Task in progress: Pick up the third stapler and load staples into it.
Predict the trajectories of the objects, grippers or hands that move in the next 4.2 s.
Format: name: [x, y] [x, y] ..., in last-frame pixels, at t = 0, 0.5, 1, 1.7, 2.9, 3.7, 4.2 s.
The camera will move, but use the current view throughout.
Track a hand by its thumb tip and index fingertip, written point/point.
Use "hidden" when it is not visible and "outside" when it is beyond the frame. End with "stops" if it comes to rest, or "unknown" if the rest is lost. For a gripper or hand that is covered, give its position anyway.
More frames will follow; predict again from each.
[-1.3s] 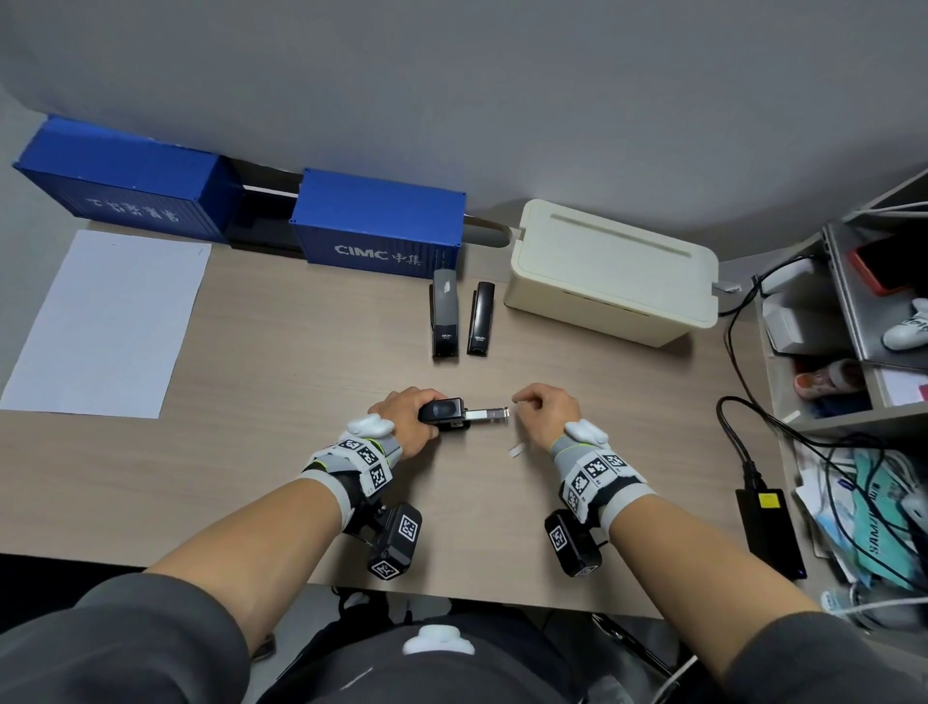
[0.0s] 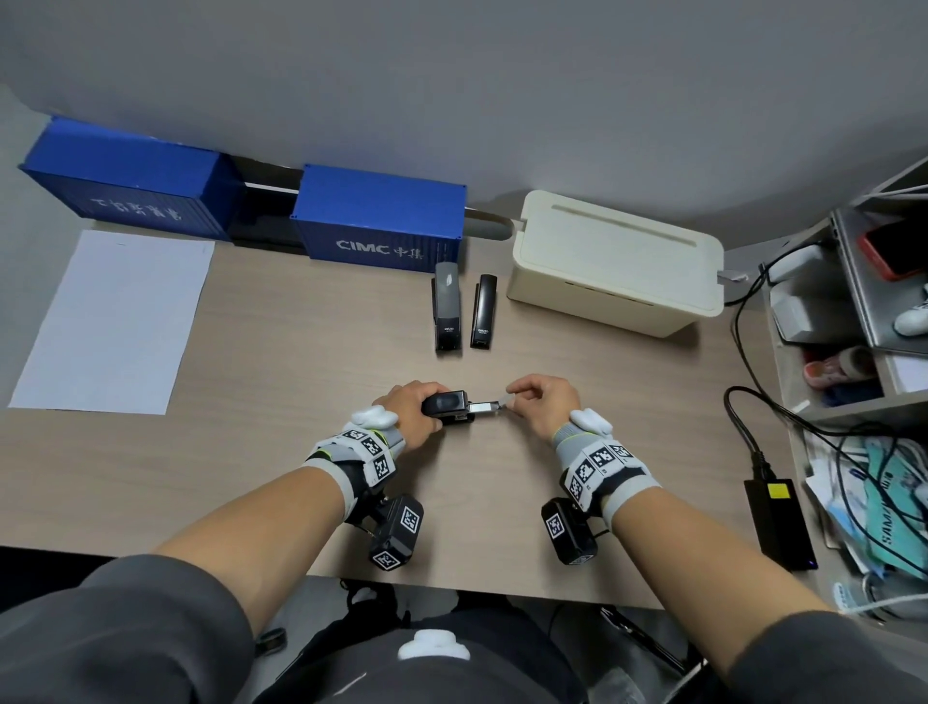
black stapler with sliding metal tray: [447, 406] [446, 407] [448, 407] [438, 409] [431, 407] [367, 324] [404, 296]
left hand: [442, 428]/[455, 401] [441, 425]/[453, 397] [440, 424]/[452, 398] [421, 430]/[431, 398] [405, 429]/[413, 406] [369, 344]/[352, 331] [424, 311]/[403, 294]
right hand: [510, 403]/[505, 396] [510, 402]/[500, 397] [517, 403]/[504, 399] [524, 408]/[519, 403] [477, 424]/[465, 430] [487, 321]/[491, 320] [468, 318]/[492, 317]

